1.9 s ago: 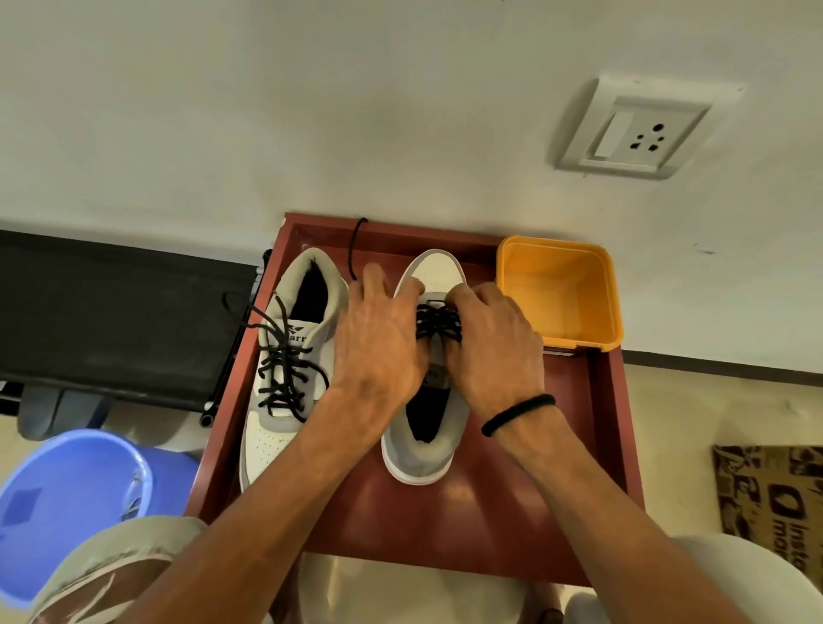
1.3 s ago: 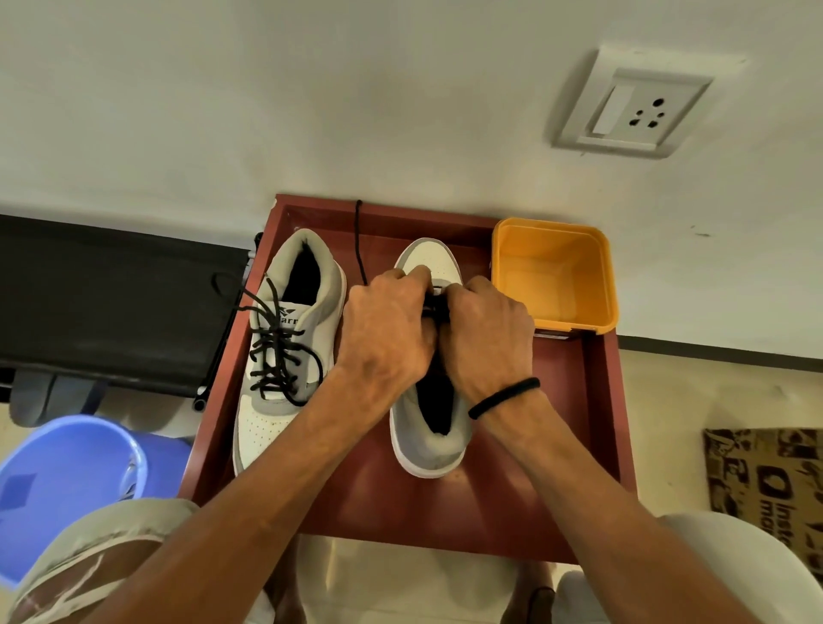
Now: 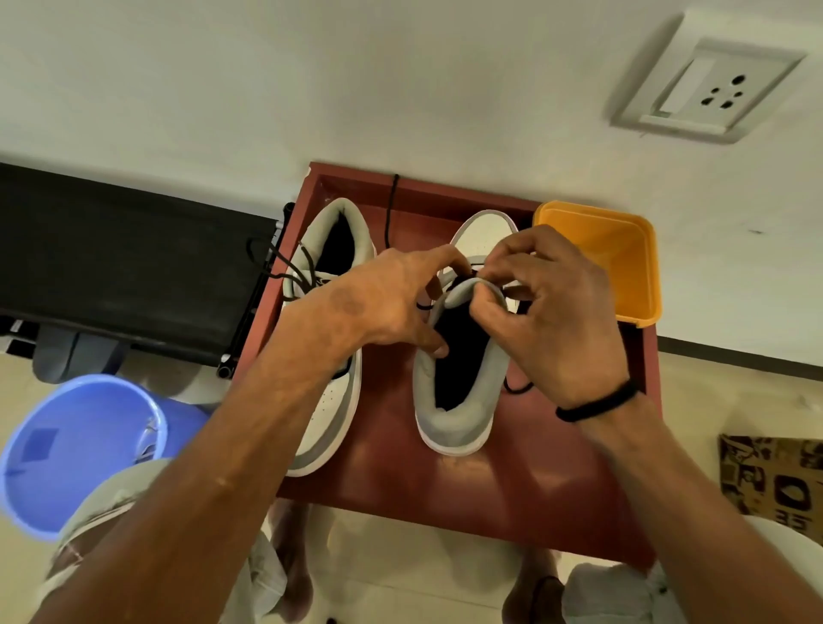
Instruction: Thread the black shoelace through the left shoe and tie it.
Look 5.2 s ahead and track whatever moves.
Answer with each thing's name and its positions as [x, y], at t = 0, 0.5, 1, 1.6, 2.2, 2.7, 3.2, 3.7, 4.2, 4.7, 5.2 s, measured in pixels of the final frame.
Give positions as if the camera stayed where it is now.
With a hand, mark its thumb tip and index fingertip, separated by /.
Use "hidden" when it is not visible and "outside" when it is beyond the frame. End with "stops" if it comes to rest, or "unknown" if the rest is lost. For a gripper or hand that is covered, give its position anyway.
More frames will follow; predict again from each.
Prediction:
black shoelace: [460, 278] [460, 278] [483, 283] [510, 265] [522, 236] [533, 240] [544, 233] [525, 246] [531, 244] [494, 225] [494, 263]
left hand: [448, 355]/[467, 270] [474, 302]/[497, 263] [447, 283]/[416, 342] [430, 175]/[433, 170] [485, 201]/[505, 207] [502, 223]/[499, 207] [509, 209]/[505, 218] [443, 169]/[449, 133] [511, 234]/[516, 221] [480, 189]/[487, 197] [453, 204]/[462, 220]
right hand: [485, 283]/[483, 286] [520, 245]/[523, 284] [510, 282]/[514, 317] [620, 181]/[620, 176] [512, 243]/[499, 233] [522, 221]/[503, 221] [520, 227]/[522, 216] [557, 217]/[552, 197] [517, 242]/[506, 229] [500, 206]/[497, 196] [521, 191]/[515, 175]

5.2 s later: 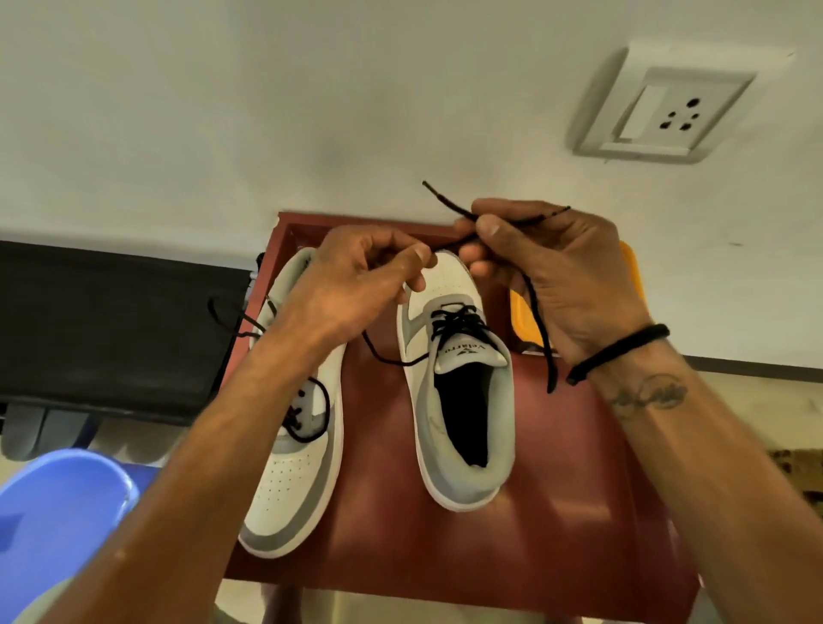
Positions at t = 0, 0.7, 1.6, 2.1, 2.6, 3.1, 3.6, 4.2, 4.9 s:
black shoelace: [458, 315] [452, 316] [454, 311] [455, 323] [459, 324] [459, 321] [463, 324] [458, 333] [460, 332]
left hand: [420, 247]/[432, 262] [397, 226]/[411, 243] [355, 193]/[362, 196] [388, 301]/[397, 248] [401, 336]/[435, 325] [427, 346]/[435, 328] [433, 331]/[442, 331] [380, 344]/[380, 347] [401, 340]/[394, 364]
right hand: [488, 228]/[481, 213] [457, 275]/[448, 248] [551, 221]/[556, 215] [566, 283]/[568, 262] [512, 319]/[488, 316] [496, 300]/[490, 305] [518, 310]/[520, 313] [543, 337]/[548, 342] [562, 338]/[564, 347]

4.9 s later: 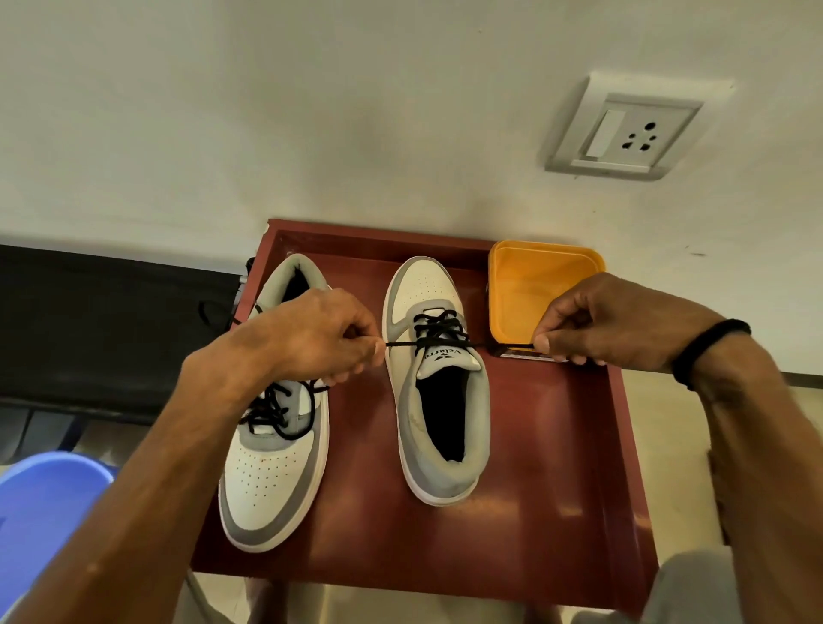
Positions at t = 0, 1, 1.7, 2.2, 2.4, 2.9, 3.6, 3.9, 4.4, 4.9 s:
black shoelace: [440, 335] [448, 330] [441, 330] [441, 330] [440, 330] [449, 331] [449, 331] [448, 332] [452, 326] [451, 318]
left hand: [384, 342]/[377, 365] [437, 257]/[451, 293] [387, 222]/[399, 289] [419, 380]/[401, 385] [410, 318]/[420, 305] [440, 312]/[441, 300] [453, 290]/[446, 281] [448, 293]/[442, 297] [435, 304]/[449, 322] [449, 283]/[458, 288]
right hand: [534, 340]/[536, 349] [464, 270]/[467, 279] [462, 298]/[465, 297] [463, 298]/[466, 298] [463, 300]/[466, 299] [460, 300]/[463, 299] [464, 308]/[460, 295] [457, 311]/[456, 302] [461, 308]/[462, 306] [468, 296]/[455, 278]

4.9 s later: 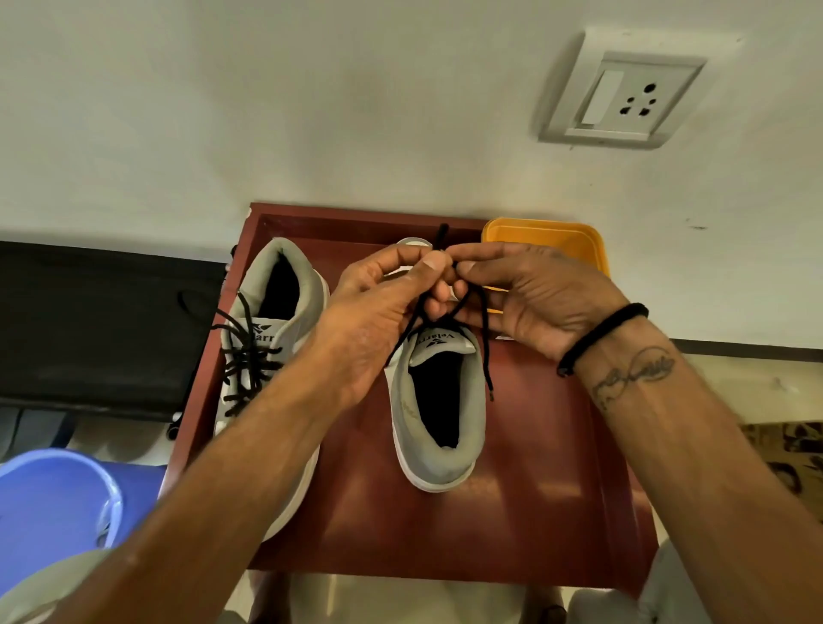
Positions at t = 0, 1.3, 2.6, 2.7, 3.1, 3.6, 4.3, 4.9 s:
black shoelace: [441, 300] [443, 310] [436, 313] [433, 314] [432, 320] [431, 308] [435, 315] [441, 307]
left hand: [437, 263]/[448, 268] [424, 309]/[438, 315] [424, 300]/[433, 303] [419, 300]/[429, 304] [371, 305]/[374, 309] [417, 262]/[411, 276] [423, 264]/[414, 277] [434, 256]/[431, 271]
right hand: [459, 277]/[444, 258] [445, 279]/[441, 262] [447, 308]/[445, 297] [455, 318]/[453, 306] [512, 372]/[506, 359] [496, 281]/[474, 253] [499, 321]/[482, 310] [480, 278]/[469, 268]

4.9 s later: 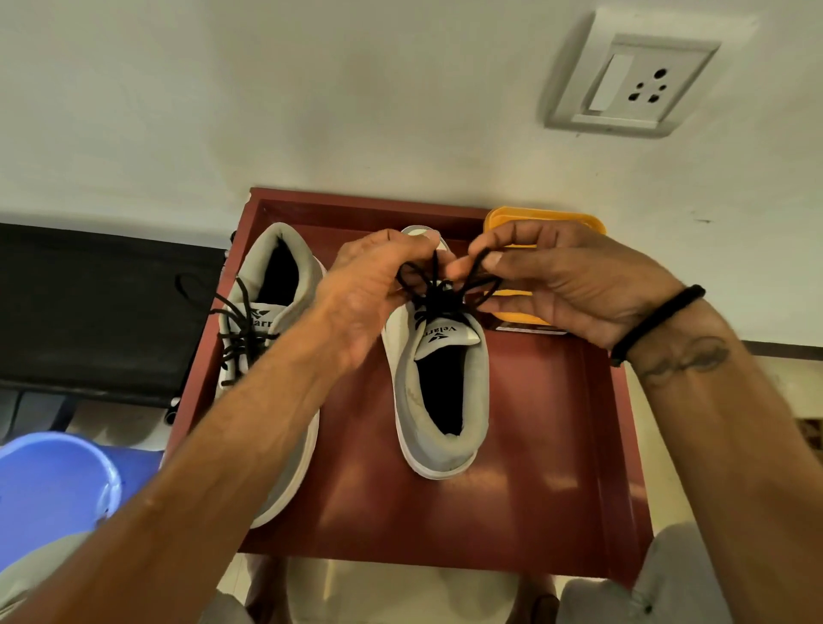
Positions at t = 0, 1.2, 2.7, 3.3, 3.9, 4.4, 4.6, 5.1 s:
white and grey sneaker: [437, 354] [437, 354] [403, 439] [388, 531] [311, 591] [289, 488] [296, 478] [307, 454]
white and grey sneaker: [266, 354] [266, 354] [199, 443] [296, 428] [302, 418] [340, 501] outside outside
black shoelace: [442, 296] [452, 310] hidden [399, 515] [317, 573] [288, 449] [287, 442] [302, 418]
left hand: [437, 244]/[433, 259] [437, 259]/[429, 272] [439, 565]/[404, 512] outside/[317, 610] outside [337, 586]/[273, 576] [354, 570]/[293, 586] [352, 555]/[323, 522]
right hand: [483, 267]/[471, 256] [509, 313]/[490, 312] [304, 353]/[273, 312] [357, 338]/[384, 334] [370, 321]/[391, 333] [395, 327]/[409, 358] [447, 432]/[455, 474] outside/[441, 618]

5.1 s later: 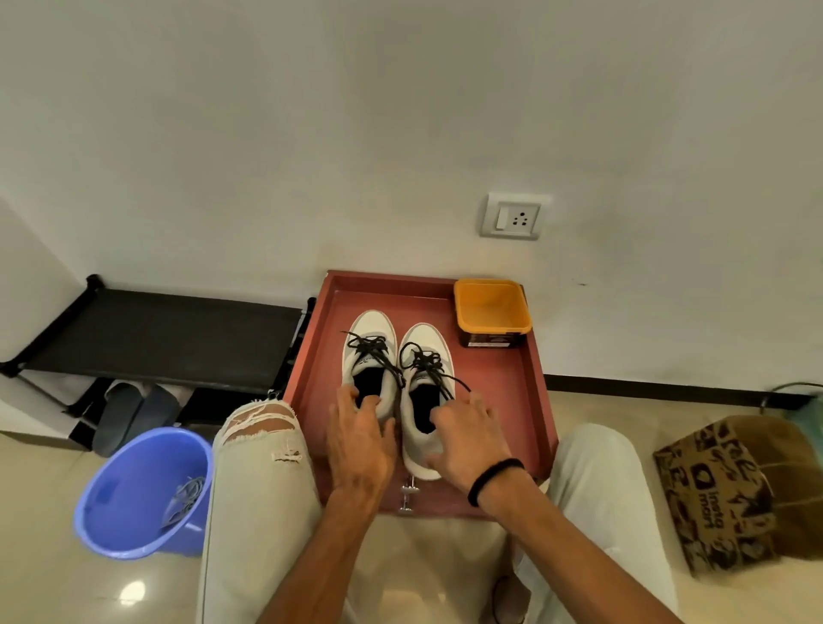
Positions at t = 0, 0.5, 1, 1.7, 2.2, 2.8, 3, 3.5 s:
white and grey sneaker: [370, 371] [372, 371] [374, 367] [368, 351] [314, 312] [186, 295] [192, 305] [211, 328]
white and grey sneaker: [427, 390] [427, 379] [426, 370] [422, 356] [378, 316] [250, 304] [241, 302] [259, 325]
black shoelace: [370, 350] [373, 348] [375, 344] [371, 335] [317, 295] [188, 281] [196, 290] [213, 316]
left hand: [391, 424]/[377, 407] [369, 436]/[372, 415] [370, 431]/[366, 425] [347, 410]/[367, 400] [274, 364]/[293, 358] [125, 341]/[153, 337] [124, 348]/[150, 347] [154, 373]/[178, 365]
right hand: [429, 437]/[437, 433] [434, 432]/[417, 423] [405, 430]/[409, 430] [424, 418]/[407, 414] [356, 387]/[348, 388] [207, 363]/[208, 367] [191, 337]/[212, 358] [225, 369]/[227, 372]

